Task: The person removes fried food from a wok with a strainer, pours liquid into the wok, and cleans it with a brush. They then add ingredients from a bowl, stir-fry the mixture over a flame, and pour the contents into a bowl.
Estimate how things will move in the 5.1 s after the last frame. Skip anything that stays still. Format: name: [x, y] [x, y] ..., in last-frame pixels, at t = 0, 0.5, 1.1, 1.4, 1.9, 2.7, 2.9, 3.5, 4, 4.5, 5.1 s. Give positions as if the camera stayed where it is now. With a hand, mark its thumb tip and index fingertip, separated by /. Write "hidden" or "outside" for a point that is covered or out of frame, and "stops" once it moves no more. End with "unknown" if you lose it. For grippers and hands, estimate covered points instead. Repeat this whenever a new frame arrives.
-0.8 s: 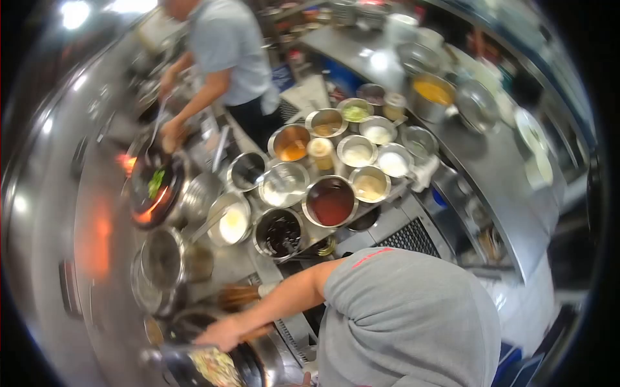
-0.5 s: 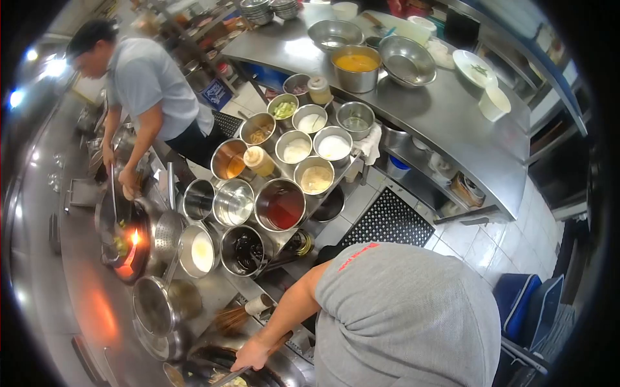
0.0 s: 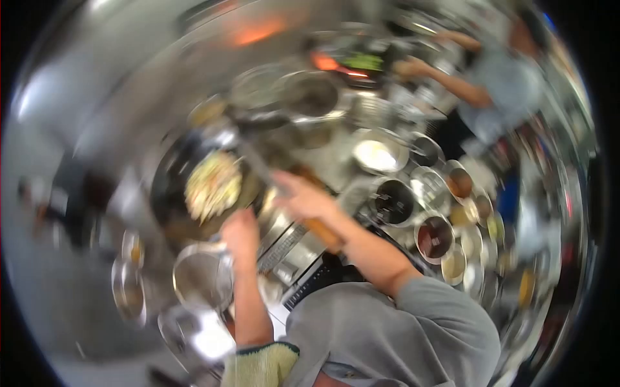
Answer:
steel ladle with wooden handle: [274, 182] [253, 175] [265, 107] [258, 149] [255, 120] [262, 87] [260, 84] [261, 85] [253, 102] [250, 165] [246, 201]
left hand: [250, 210]/[246, 219] [243, 213]/[241, 221] [267, 287]/[266, 285] [264, 270]/[264, 268] [271, 274]/[271, 271] [266, 287]/[240, 274] [286, 266]/[270, 245] [272, 294]/[270, 288] [244, 236]/[238, 224] [258, 233]/[235, 219] [347, 268]/[345, 263]
right hand: [272, 204]/[273, 176] [261, 194]/[255, 173] [267, 124]/[266, 109] [272, 168]/[266, 145] [261, 133]/[257, 123] [264, 80]/[267, 82] [268, 73]/[271, 74] [262, 77]/[267, 80] [260, 87]/[267, 91] [254, 184]/[252, 169] [270, 216]/[250, 190]

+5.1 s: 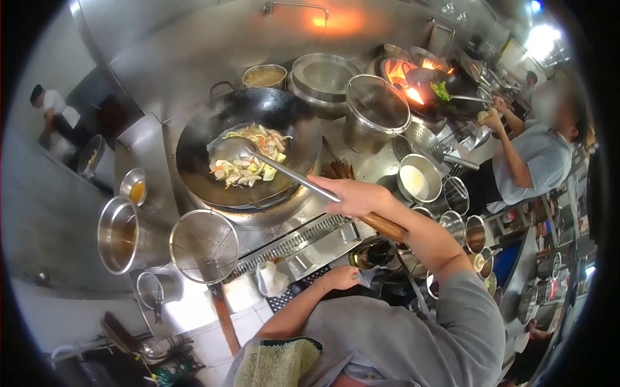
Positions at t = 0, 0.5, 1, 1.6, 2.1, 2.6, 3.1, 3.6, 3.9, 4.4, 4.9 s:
steel ladle with wooden handle: [305, 183] [325, 186] [332, 188] [338, 196] [345, 201] [351, 107] [339, 93] [349, 89] [356, 99] [331, 142] [302, 158]
left hand: [359, 280]/[357, 274] [362, 248]/[363, 251] [356, 250]/[357, 252] [368, 255]/[369, 256] [371, 269]/[372, 268] [345, 276]/[347, 269] [282, 281]/[278, 276] [290, 276]/[286, 270] [290, 270]/[290, 259] [290, 225]/[285, 201] [295, 190]/[290, 196]
right hand: [327, 208]/[312, 173] [341, 230]/[343, 197] [349, 232]/[352, 198] [353, 236]/[356, 203] [359, 242]/[362, 209] [344, 124]/[346, 114] [330, 100]/[334, 104] [347, 91]/[351, 95] [363, 95]/[364, 101] [333, 162]/[327, 145] [311, 182]/[299, 153]

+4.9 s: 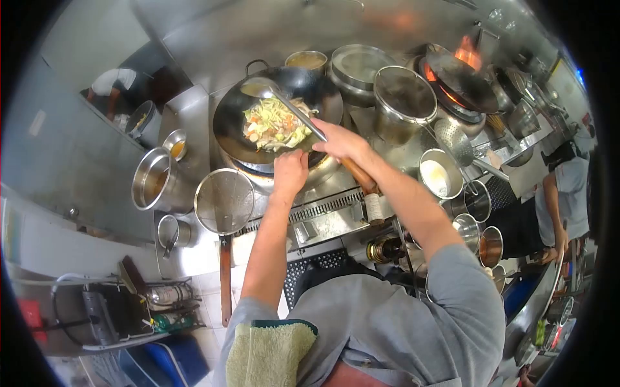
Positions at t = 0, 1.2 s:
steel ladle with wooden handle: [312, 128] [335, 194]
large black wok: [278, 117] [289, 134]
right hand: [317, 149]/[312, 123] [338, 229]/[342, 208]

